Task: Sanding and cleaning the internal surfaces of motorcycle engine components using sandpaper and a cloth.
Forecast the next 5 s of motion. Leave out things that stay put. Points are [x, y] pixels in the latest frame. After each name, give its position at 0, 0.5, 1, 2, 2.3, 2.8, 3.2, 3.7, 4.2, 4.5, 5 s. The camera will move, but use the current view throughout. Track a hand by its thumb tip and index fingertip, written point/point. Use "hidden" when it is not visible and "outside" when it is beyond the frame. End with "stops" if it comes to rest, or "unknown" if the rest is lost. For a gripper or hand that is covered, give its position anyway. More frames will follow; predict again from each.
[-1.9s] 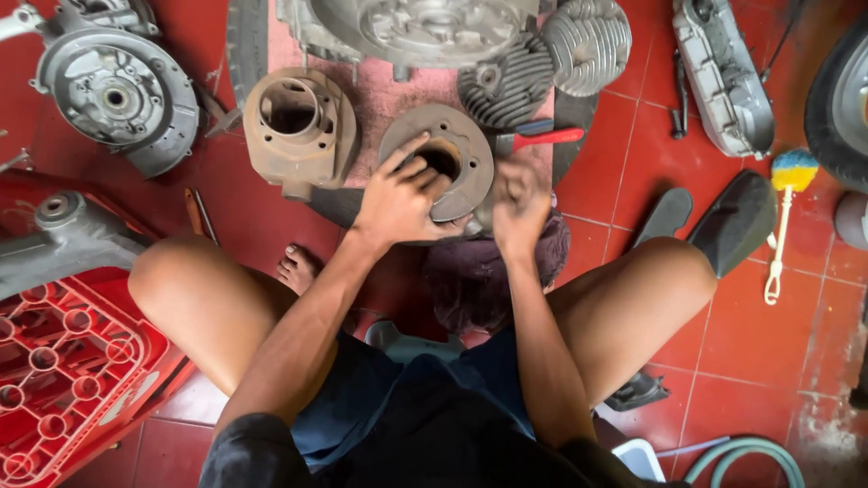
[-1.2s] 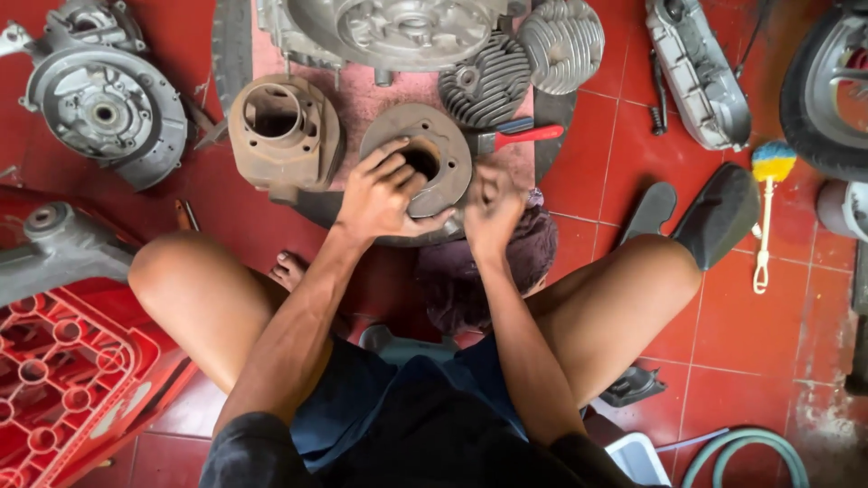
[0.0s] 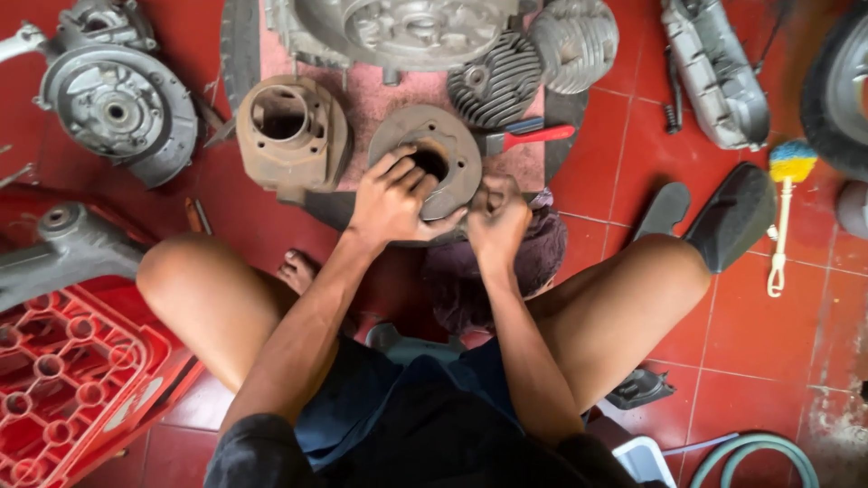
piece of sandpaper: [473, 213] [474, 218] [493, 172] [482, 210] [485, 204] [489, 192] [492, 196] [476, 218] [484, 202] [490, 181] [489, 193]
right hand: [482, 199]/[479, 190] [487, 189]/[480, 181] [493, 163]/[486, 151] [488, 192]/[482, 191] [490, 175]/[482, 167] [491, 169]/[485, 153] [492, 177]/[486, 159] [495, 203]/[481, 189] [493, 185]/[485, 178] [496, 169]/[488, 155] [493, 173]/[487, 156]

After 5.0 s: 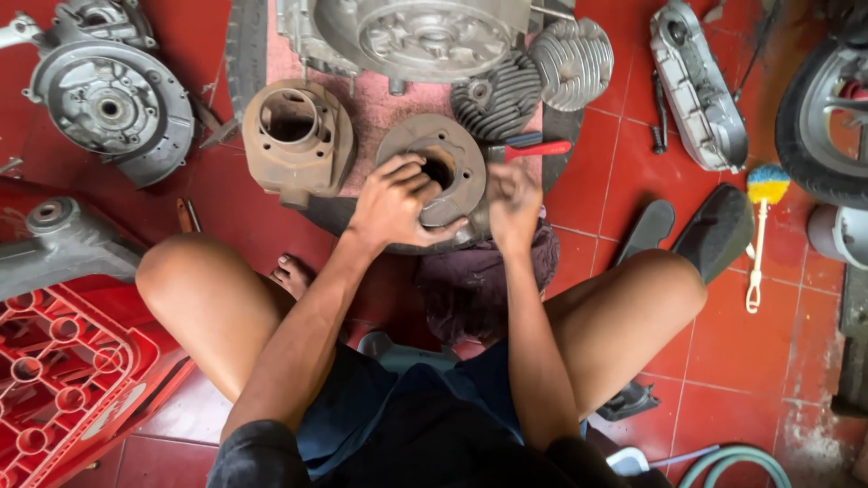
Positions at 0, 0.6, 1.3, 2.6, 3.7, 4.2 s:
piece of sandpaper: [487, 201] [480, 225] [484, 219] [471, 228] [474, 225] [477, 223]
right hand: [492, 181]/[486, 165] [485, 197]/[485, 198] [489, 191]/[483, 193] [484, 211]/[484, 202] [488, 208]/[481, 201] [486, 204]/[482, 193]

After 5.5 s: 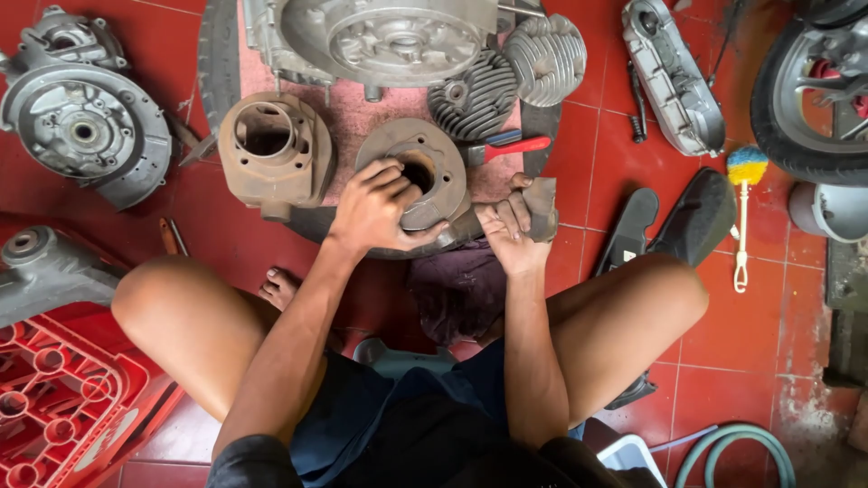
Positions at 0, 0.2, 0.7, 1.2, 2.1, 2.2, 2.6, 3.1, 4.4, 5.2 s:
piece of sandpaper: [540, 207] [535, 203] [520, 201] [488, 191] [493, 179] stops
red-handled brush: [505, 149] [505, 149] [505, 149] [505, 149] [548, 143] [538, 152] [526, 147] [528, 185] [533, 196] [507, 206]
left hand: [446, 219]/[413, 195] [446, 218]/[412, 194] [447, 219]/[413, 196] [443, 217]/[412, 193] [448, 214]/[417, 192] [449, 214]/[419, 190] [450, 213]/[422, 190] [448, 212]/[420, 188] [450, 214]/[421, 189] [443, 217]/[427, 178]
right hand: [551, 199]/[535, 184] [538, 190]/[537, 178] [533, 176]/[526, 180] [469, 189]/[471, 169] [567, 142]/[567, 133] [567, 146]/[570, 142] [548, 139]/[538, 140] [538, 172]/[529, 175] [543, 174]/[533, 185] [520, 186]/[506, 191]

